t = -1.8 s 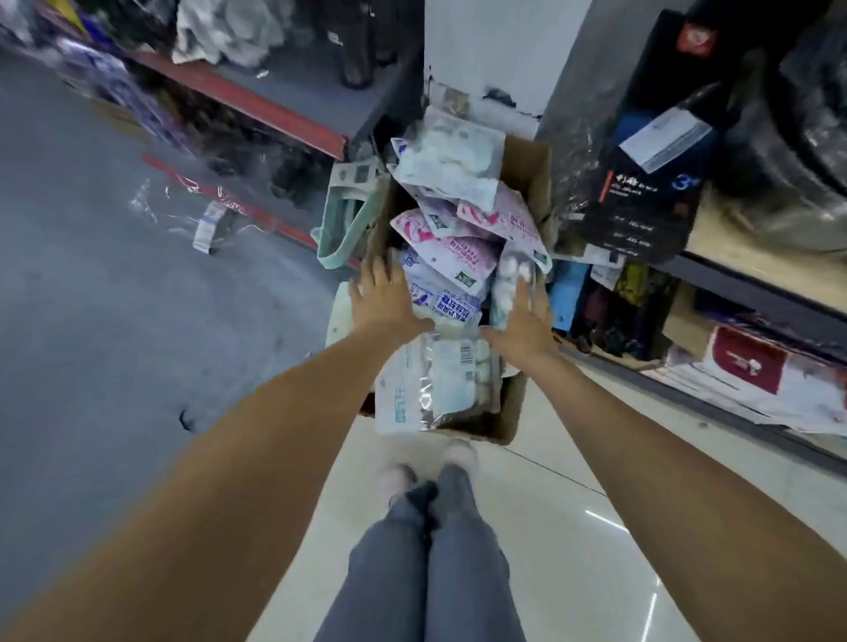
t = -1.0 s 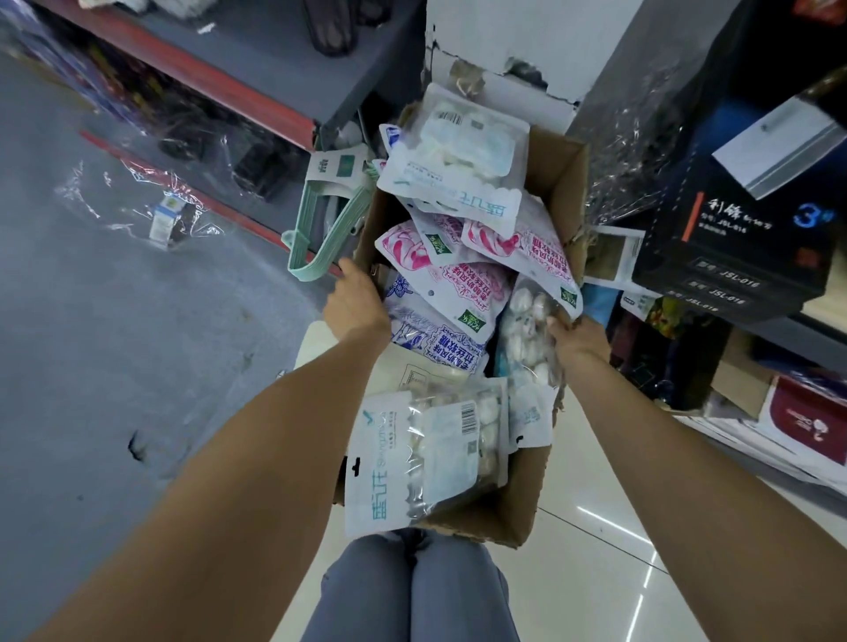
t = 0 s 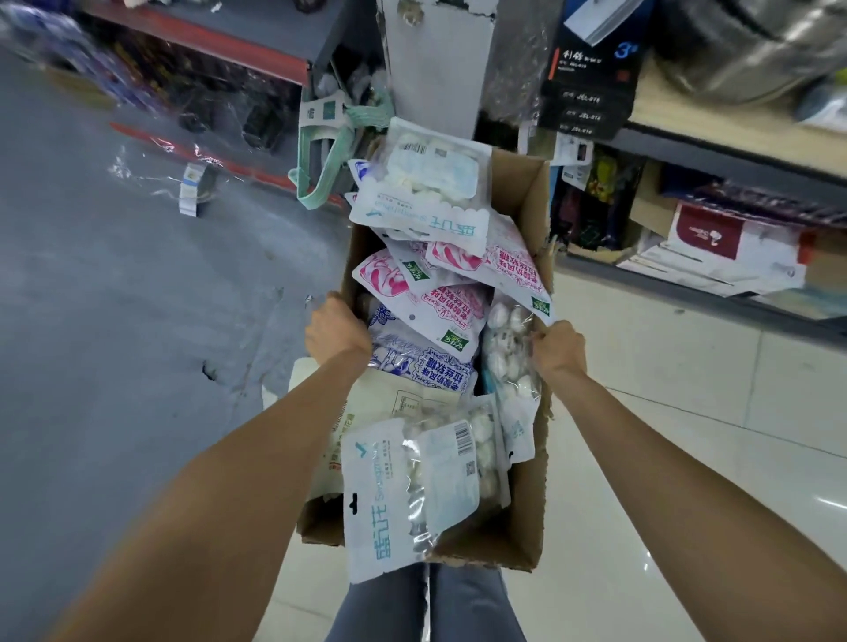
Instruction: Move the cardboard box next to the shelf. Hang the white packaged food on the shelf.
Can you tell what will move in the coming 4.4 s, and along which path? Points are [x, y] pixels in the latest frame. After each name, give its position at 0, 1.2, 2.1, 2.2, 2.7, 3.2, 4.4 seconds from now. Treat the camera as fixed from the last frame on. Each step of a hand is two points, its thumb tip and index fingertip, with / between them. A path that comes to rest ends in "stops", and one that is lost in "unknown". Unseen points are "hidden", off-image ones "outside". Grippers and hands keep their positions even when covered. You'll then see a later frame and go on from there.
open cardboard box: [437, 357] outside outside outside outside outside outside
white and teal marshmallow bag: [423, 484] outside hidden hidden hidden hidden hidden
white and teal marshmallow bag: [511, 371] outside hidden hidden hidden hidden hidden
cream HaoShida candy bag: [364, 417] outside outside outside outside outside outside
white and teal marshmallow bag: [426, 185] outside hidden hidden hidden hidden hidden
pink and white candy bag: [496, 262] outside hidden hidden hidden hidden hidden
left hand: [342, 317]/[338, 308] outside unknown
right hand: [542, 329]/[550, 333] outside unknown

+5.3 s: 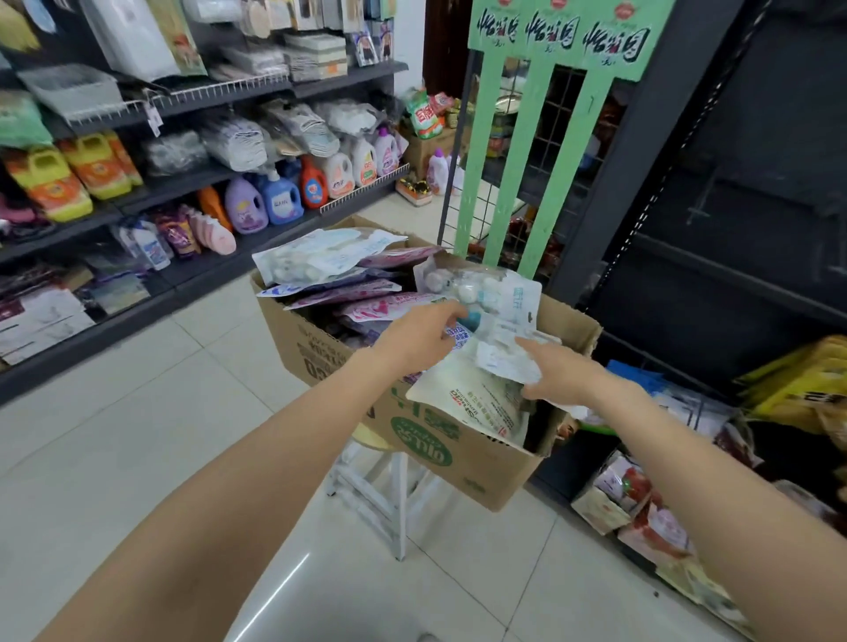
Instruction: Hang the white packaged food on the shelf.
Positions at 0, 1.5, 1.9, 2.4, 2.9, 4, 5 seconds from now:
white and teal marshmallow bag: [510, 351] [746, 334] [777, 342] [781, 331] [776, 314] [793, 266] [793, 266]
left hand: [445, 334]/[462, 314] [800, 255]/[794, 255] [809, 277]/[805, 279] [798, 269]/[797, 269] [804, 257]/[803, 255] [812, 190]/[818, 186] [498, 296]/[502, 267]
right hand: [517, 392]/[514, 337] [836, 273]/[846, 280] [846, 296]/[846, 299] [837, 283]/[834, 286] outside/[843, 274] outside/[844, 186] [540, 301]/[532, 308]

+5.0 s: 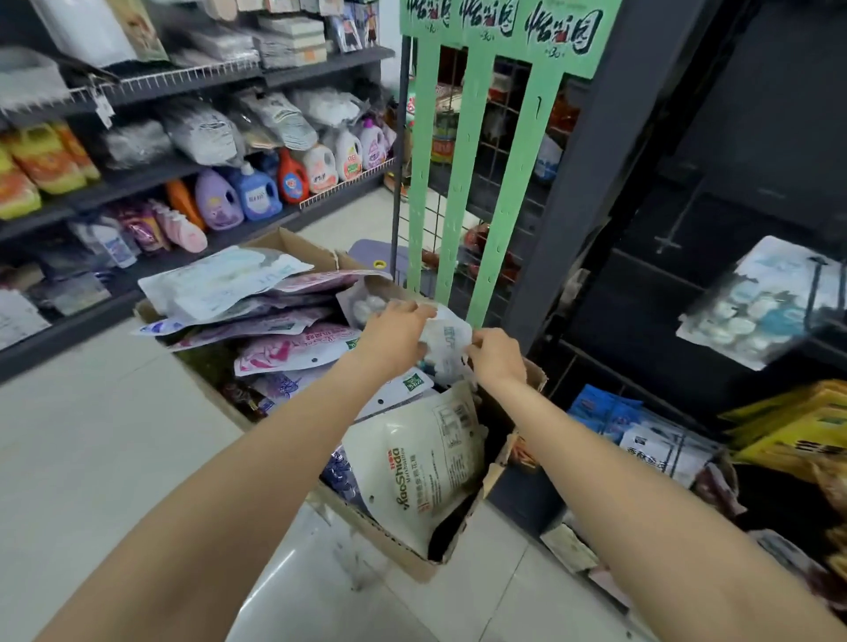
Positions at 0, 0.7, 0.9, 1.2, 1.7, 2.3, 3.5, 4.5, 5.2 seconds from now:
white and teal marshmallow bag: [426, 334] [497, 272] [592, 261] [713, 364] [731, 398] [722, 382] [752, 317] stops
cream HaoShida candy bag: [417, 463] [417, 463] [417, 463] [417, 463] [417, 463] [417, 463] [417, 463] [417, 463] [445, 426]
left hand: [421, 340]/[431, 303] [525, 197]/[516, 177] [642, 184]/[647, 149] [813, 264]/[808, 271] [816, 336]/[808, 346] [795, 311]/[797, 318] [766, 259]/[777, 256] [380, 399]/[376, 385] [414, 388]/[443, 348]
right hand: [474, 345]/[464, 355] [561, 213]/[561, 225] [702, 192]/[690, 204] [824, 285]/[812, 288] [823, 350]/[810, 358] [824, 326]/[804, 329] outside/[825, 235] [408, 412]/[408, 362] [453, 379]/[468, 386]

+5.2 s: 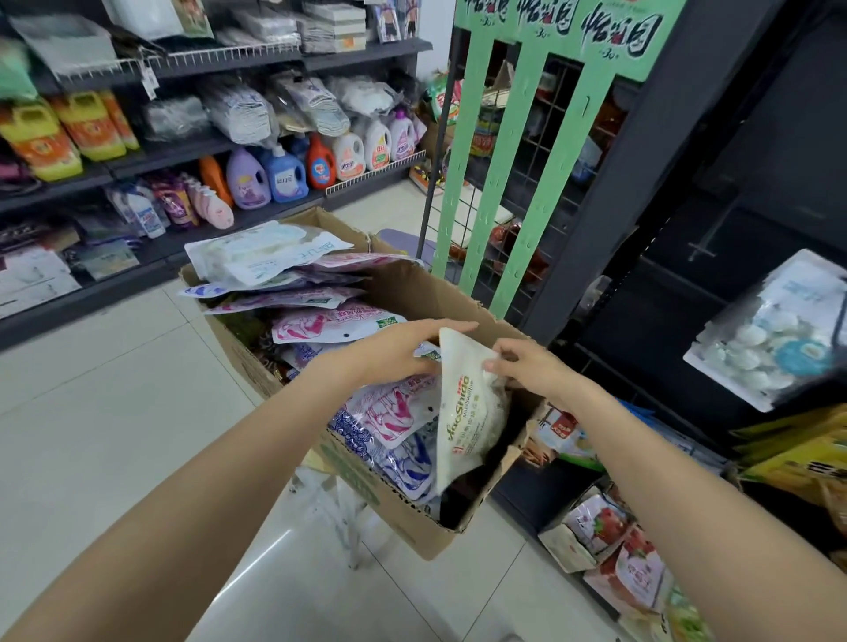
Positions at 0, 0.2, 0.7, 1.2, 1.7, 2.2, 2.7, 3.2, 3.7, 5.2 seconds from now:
cream HaoShida candy bag: [468, 408] [492, 396] [548, 303] [707, 296] [726, 419] [752, 389] [731, 400] [718, 411] [699, 403] [746, 349]
left hand: [444, 367]/[475, 332] [489, 338]/[481, 337] [539, 239]/[528, 249] [783, 222]/[778, 190] [798, 353]/[783, 360] [821, 324]/[814, 338] [807, 336]/[796, 348] [846, 347]/[834, 347] [821, 334]/[833, 334] [571, 245]/[573, 244]
right hand: [479, 363]/[494, 371] [487, 335]/[484, 341] [605, 277]/[599, 291] [836, 241]/[824, 272] [833, 375]/[829, 409] outside [846, 365]/[833, 384] outside/[831, 364] [839, 352]/[817, 353] [618, 254]/[597, 252]

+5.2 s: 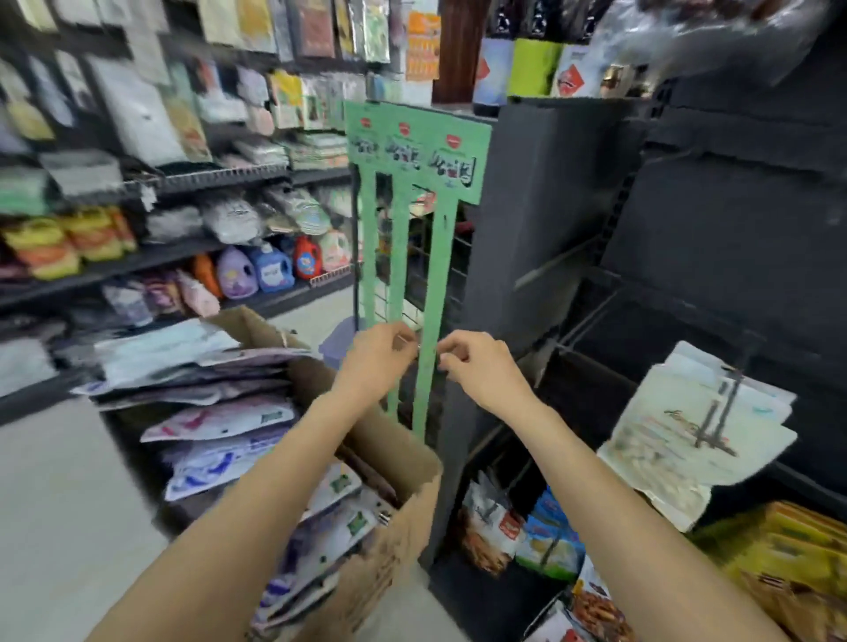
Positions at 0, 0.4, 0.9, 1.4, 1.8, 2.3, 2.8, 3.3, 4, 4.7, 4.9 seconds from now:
white and teal marshmallow bag: [161, 351] [161, 351] [181, 344] [256, 301] [446, 314] [565, 467] [636, 497] [643, 488] [659, 459] [667, 456] [667, 456]
left hand: [410, 344]/[418, 342] [185, 375]/[184, 333] [140, 331]/[149, 331] [245, 271]/[239, 284] [417, 272]/[423, 211] [573, 415]/[576, 412] [645, 436]/[631, 440] [652, 419]/[647, 423] [674, 391]/[690, 392] [527, 352]/[538, 349] [371, 340]/[382, 332]
right hand: [445, 353]/[430, 351] [228, 391]/[240, 334] [201, 347]/[227, 328] [280, 273]/[265, 270] [433, 235]/[440, 258] [622, 427]/[620, 437] [680, 454]/[681, 453] [701, 445]/[690, 437] [707, 409]/[700, 408] [558, 359]/[546, 356] [416, 355]/[406, 352]

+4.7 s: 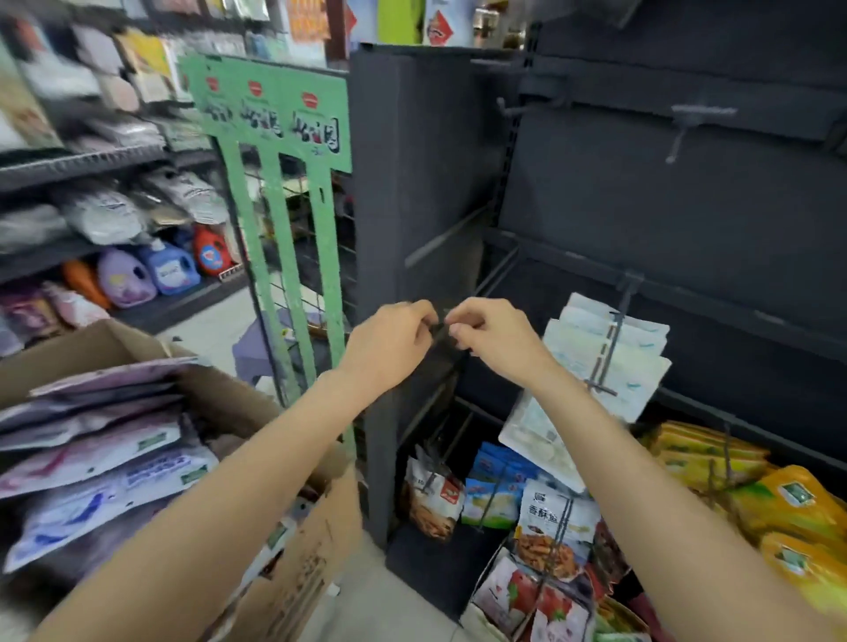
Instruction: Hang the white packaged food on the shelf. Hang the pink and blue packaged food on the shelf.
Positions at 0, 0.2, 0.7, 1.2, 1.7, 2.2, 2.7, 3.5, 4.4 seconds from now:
pink and white candy bag: [116, 375] [116, 375] [101, 381] [92, 325] [261, 294] [418, 391] [443, 379] [479, 325] [459, 312]
left hand: [422, 325]/[436, 320] [251, 338]/[266, 326] [77, 391]/[91, 375] outside/[8, 246] [219, 182]/[233, 179] [411, 312]/[420, 316] [432, 311]/[440, 313] [457, 295]/[476, 257] [413, 268]/[423, 264]
right hand: [453, 328]/[441, 326] [302, 347]/[292, 345] [136, 395]/[142, 348] [91, 266]/[97, 271] [289, 215]/[287, 235] [448, 329]/[441, 344] [471, 321]/[465, 335] [523, 294]/[509, 286] [441, 274]/[422, 269]

